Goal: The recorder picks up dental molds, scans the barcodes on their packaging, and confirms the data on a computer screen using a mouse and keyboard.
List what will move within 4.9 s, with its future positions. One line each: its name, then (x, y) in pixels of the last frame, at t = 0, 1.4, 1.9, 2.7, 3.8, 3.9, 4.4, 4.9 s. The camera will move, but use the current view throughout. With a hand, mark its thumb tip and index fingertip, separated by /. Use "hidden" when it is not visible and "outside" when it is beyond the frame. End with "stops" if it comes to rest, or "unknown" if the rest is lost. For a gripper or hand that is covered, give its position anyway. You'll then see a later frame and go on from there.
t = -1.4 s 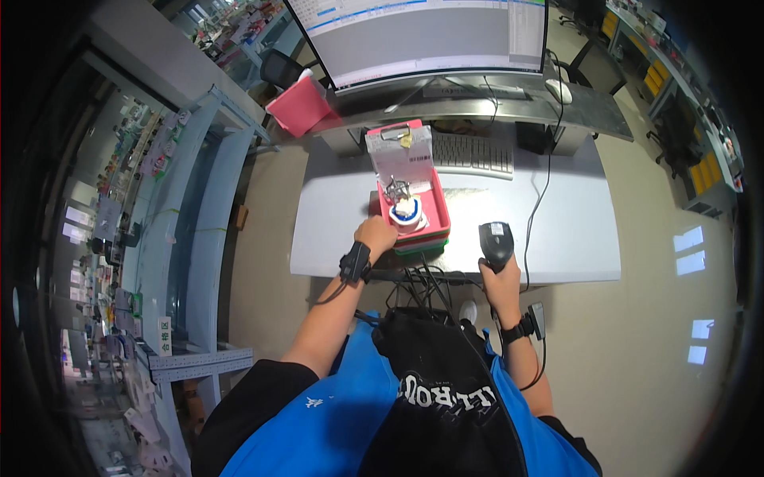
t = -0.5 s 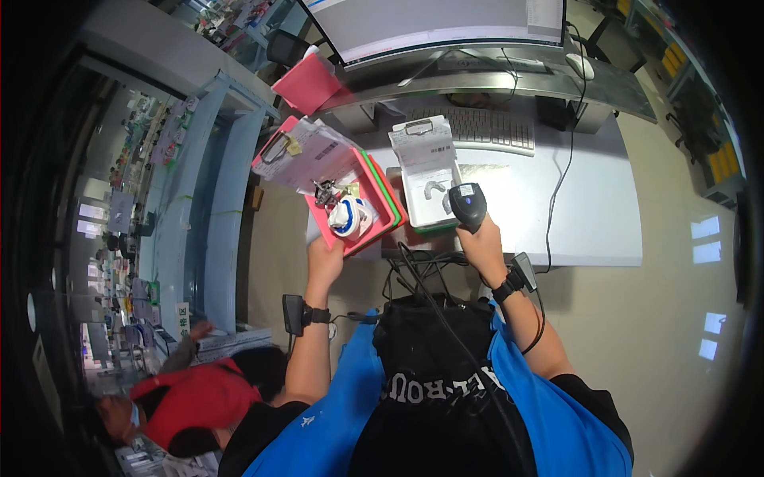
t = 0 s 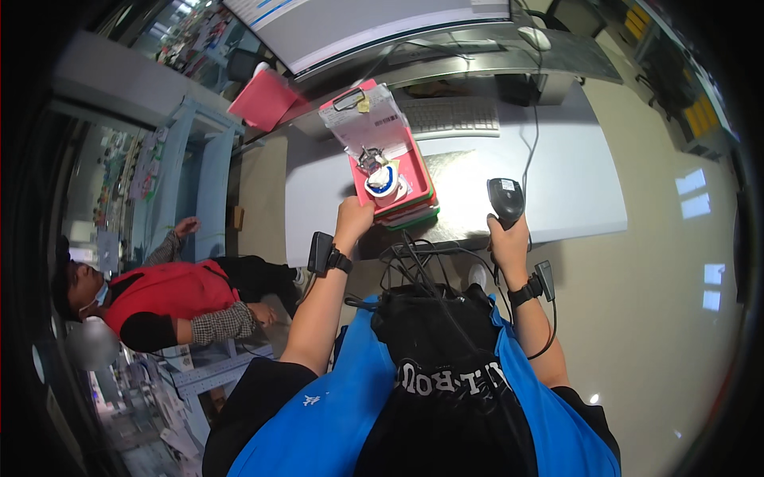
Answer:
pink tray with articulated dental model: (387, 174) (315, 245) (336, 226) stops
green tray with grey dental mold: (406, 205) (348, 233) (367, 216) stops
red tray with dental molds: (408, 211) (358, 237) (376, 224) stops
white tray with dental arches: (412, 217) (355, 240) (376, 220) hidden hidden hidden hidden hidden
black barcode scanner: (506, 203) (476, 194) stops
left hand: (368, 202)/(369, 209) (318, 272)/(318, 262) (343, 253)/(342, 249) (377, 353)/(377, 357) (384, 346)/(384, 350) (384, 345)/(384, 348) (386, 335)/(385, 340) (388, 341)/(384, 339)
right hand: (490, 218)/(499, 206) (466, 209)/(477, 203) (532, 124)/(534, 116) (530, 41)/(527, 28) stops

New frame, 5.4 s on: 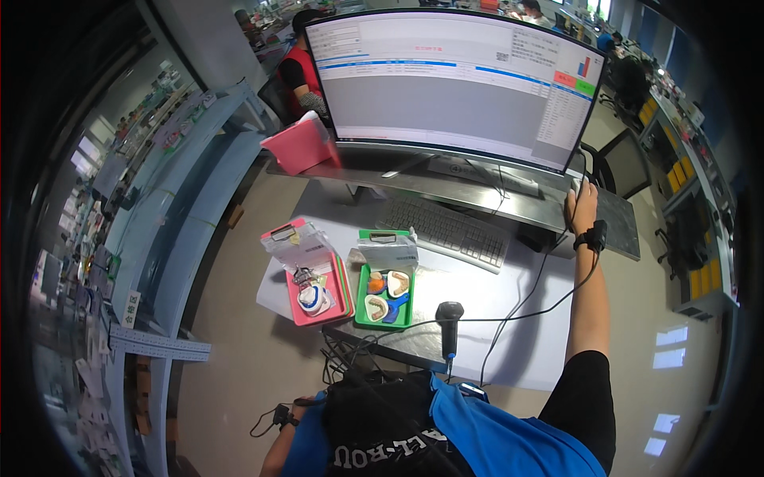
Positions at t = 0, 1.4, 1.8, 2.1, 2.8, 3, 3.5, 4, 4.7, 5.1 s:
pink tray with articulated dental model: (314, 290) (323, 285) (331, 277) (339, 272) (337, 272) (329, 270) (303, 286) (333, 275) (266, 282) (292, 278)
green tray with grey dental mold: (344, 286) (344, 286) (344, 286) (344, 286) (344, 286) (344, 286) (344, 286) (323, 284) (291, 281) (318, 281)
black barcode scanner: (449, 322) (452, 318) (464, 307) (403, 316) (327, 313) (335, 312) (352, 312) (394, 330) (335, 312) (354, 318)
left hand: (321, 404)/(320, 398) (306, 312)/(298, 313) (305, 299)/(301, 307) (312, 296)/(308, 306) (308, 294)/(305, 306) (300, 296)/(297, 305) (278, 310)/(277, 321) (310, 296)/(301, 302) (251, 304)/(256, 310) (271, 298)/(275, 305)
right hand: (574, 192)/(584, 177) (447, 322)/(468, 310) (447, 319)/(456, 312) (383, 331)/(392, 321) (314, 326)/(324, 311) (320, 322)/(333, 307) (337, 325)/(348, 312) (371, 342)/(383, 333) (324, 329)/(335, 313) (335, 330)/(351, 315)

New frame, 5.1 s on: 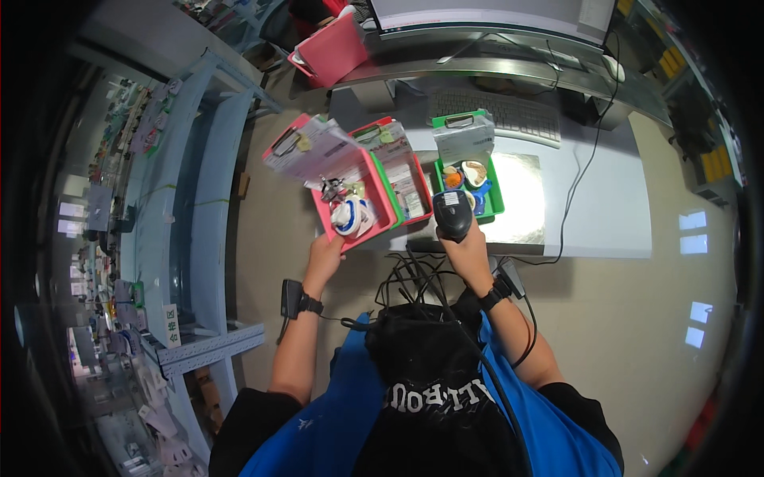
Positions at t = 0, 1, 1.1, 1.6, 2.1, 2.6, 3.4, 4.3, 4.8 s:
pink tray with articulated dental model: (351, 205) (371, 186) (359, 191) (323, 222) (376, 187) (379, 209) (376, 210) (380, 201) (331, 247)
green tray with grey dental mold: (389, 193) (409, 183) (401, 183) (360, 208) (412, 180) (417, 194) (415, 191) (415, 191) (394, 201)
red tray with dental molds: (408, 188) (419, 191) (410, 188) (372, 212) (420, 189) (418, 206) (406, 201) stops
black barcode scanner: (452, 216) (476, 227) (469, 225) (444, 219) (520, 196) stops
left hand: (341, 231)/(346, 238) (360, 211)/(358, 209) (350, 217)/(348, 212) (319, 249)/(317, 241) (370, 209)/(368, 208) (375, 230)/(372, 228) (368, 240)/(364, 257) (369, 229)/(368, 241) (326, 283)/(330, 289)
right hand: (440, 234)/(450, 213) (461, 244)/(474, 219) (453, 243)/(465, 216) (438, 238)/(447, 215) (515, 200)/(521, 200) (624, 80)/(634, 74) unknown

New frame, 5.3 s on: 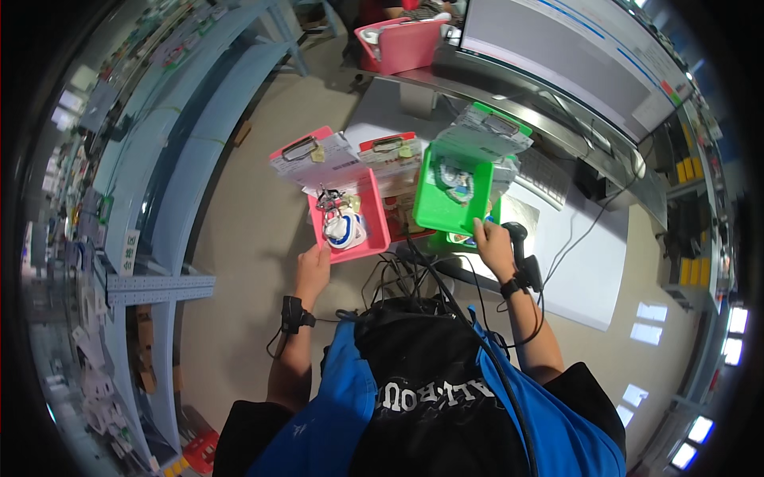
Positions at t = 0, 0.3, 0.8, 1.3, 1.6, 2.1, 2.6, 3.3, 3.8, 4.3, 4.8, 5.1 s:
pink tray with articulated dental model: (347, 217) (398, 201) (391, 204) (364, 196) (299, 210) (327, 209) (373, 196) stops
green tray with grey dental mold: (454, 192) (489, 209) (477, 211) (482, 207) (420, 202) (428, 199) (412, 128) stops
red tray with dental molds: (398, 191) (398, 191) (390, 242) (399, 200) (334, 205) (360, 214) (376, 231) (375, 233) (375, 233) hidden hidden hidden
green tray with dental impressions: (456, 242) (456, 242) (456, 242) (456, 242) (456, 242) (456, 242) (492, 213) (505, 225) (436, 194) (428, 199) stops
left hand: (329, 243)/(326, 253) (372, 223)/(366, 235) (368, 224)/(359, 231) (344, 221)/(343, 221) (290, 236)/(290, 237) (311, 235)/(313, 235) (347, 217)/(343, 218) (300, 258)/(305, 265) (317, 328)/(321, 331) (335, 320)/(334, 325) (357, 338)/(347, 336) (360, 333)/(352, 331)
right hand: (476, 221)/(481, 237) (505, 238)/(507, 252) (498, 235)/(503, 248) (502, 233)/(505, 247) (450, 223)/(457, 235) (455, 222)/(464, 234) (495, 250)/(496, 238) (510, 266)/(504, 260) (456, 231)/(448, 226) (540, 205)/(542, 191) (628, 160)/(639, 150) (629, 158)/(636, 150)

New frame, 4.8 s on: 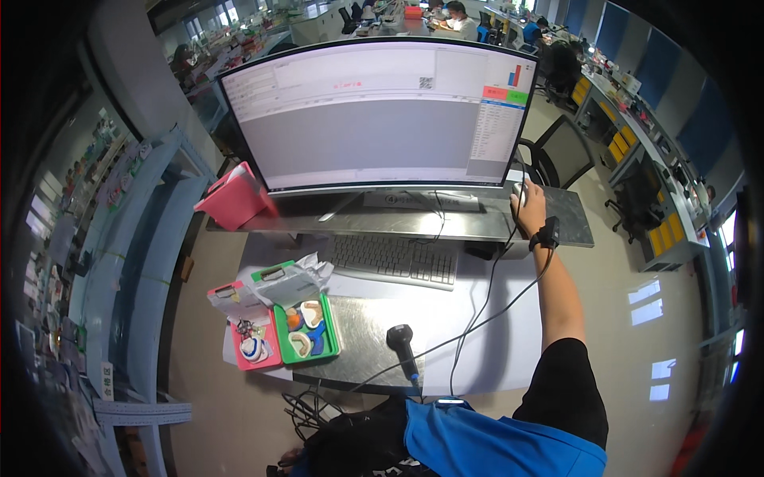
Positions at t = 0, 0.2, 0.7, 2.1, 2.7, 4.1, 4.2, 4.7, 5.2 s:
left hand: (303, 449)/(295, 449) (304, 445)/(299, 444) (312, 440)/(308, 440) (320, 440)/(321, 443) (320, 440)/(321, 441) (322, 444)/(317, 443) (322, 447)/(316, 446) (314, 451)/(313, 447) (317, 454)/(314, 448)
right hand: (514, 197)/(525, 178) (515, 193)/(521, 180) (515, 192)/(520, 180) (513, 193)/(515, 180) (515, 194)/(517, 181) (531, 189)/(539, 181) (515, 210)/(520, 203) (440, 274)/(442, 254) (440, 277)/(445, 256)

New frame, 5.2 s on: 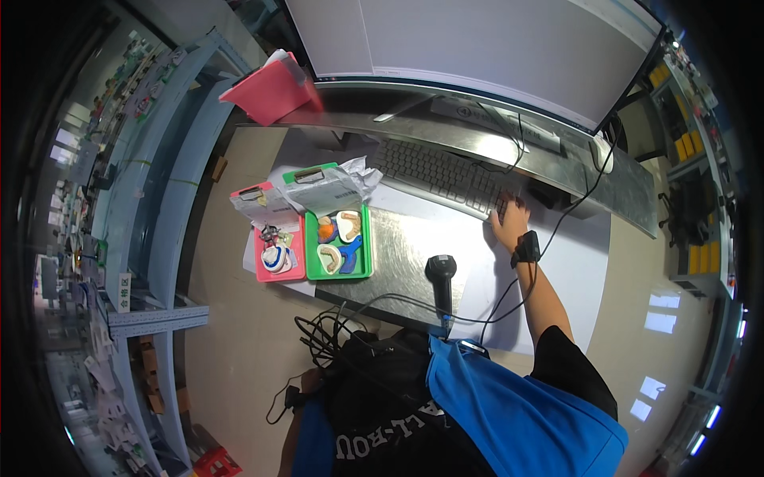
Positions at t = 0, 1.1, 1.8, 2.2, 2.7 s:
right hand: (494, 212)/(504, 190) (608, 144)/(621, 137) (593, 143)/(601, 133) stops

